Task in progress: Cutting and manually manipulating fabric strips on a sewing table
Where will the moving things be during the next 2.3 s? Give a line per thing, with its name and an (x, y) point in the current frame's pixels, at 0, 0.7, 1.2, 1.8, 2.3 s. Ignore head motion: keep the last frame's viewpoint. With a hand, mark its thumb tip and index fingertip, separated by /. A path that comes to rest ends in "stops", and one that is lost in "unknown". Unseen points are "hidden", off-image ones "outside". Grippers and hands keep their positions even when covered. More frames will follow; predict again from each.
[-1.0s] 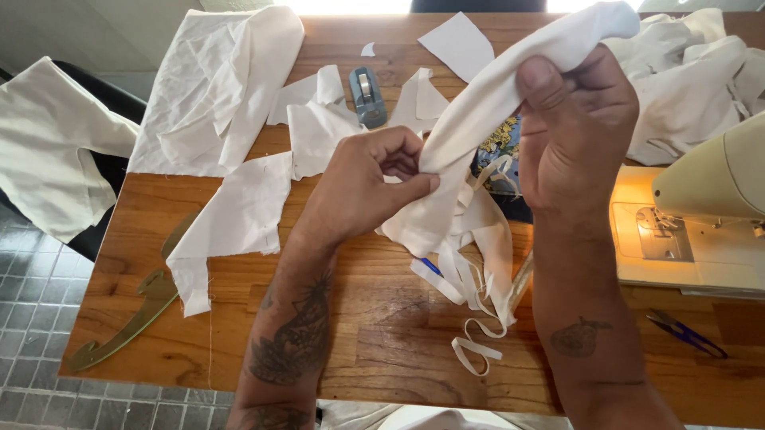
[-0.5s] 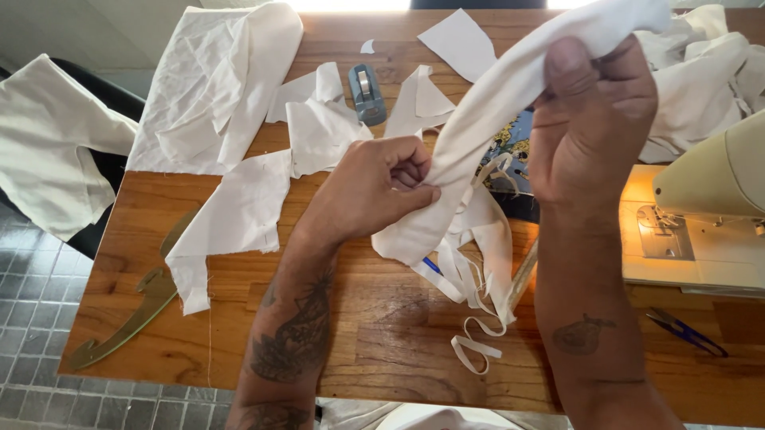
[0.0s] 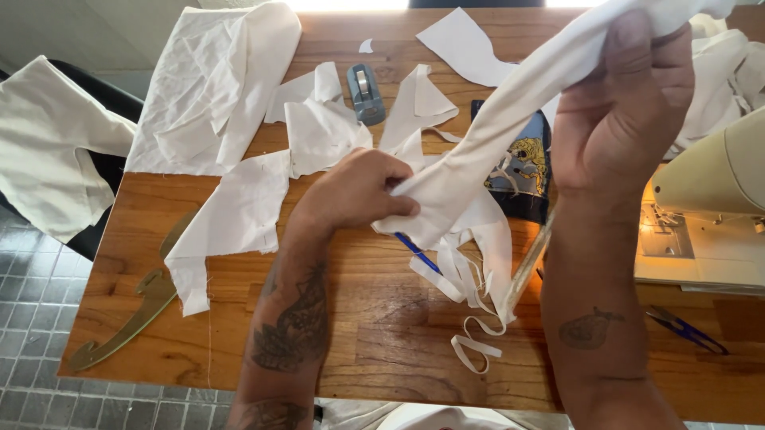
long folded white fabric piece: (520, 102) (499, 108) (489, 112) (458, 138) (449, 146)
left hand: (411, 210)/(382, 200) (407, 235)/(382, 215) (459, 213)/(461, 160) (424, 156)/(419, 140) (424, 158)/(417, 150)
right hand: (627, 23)/outside (576, 40)/(587, 11) (517, 77)/(545, 43) (490, 121)/(489, 113) (485, 118)/(488, 105)

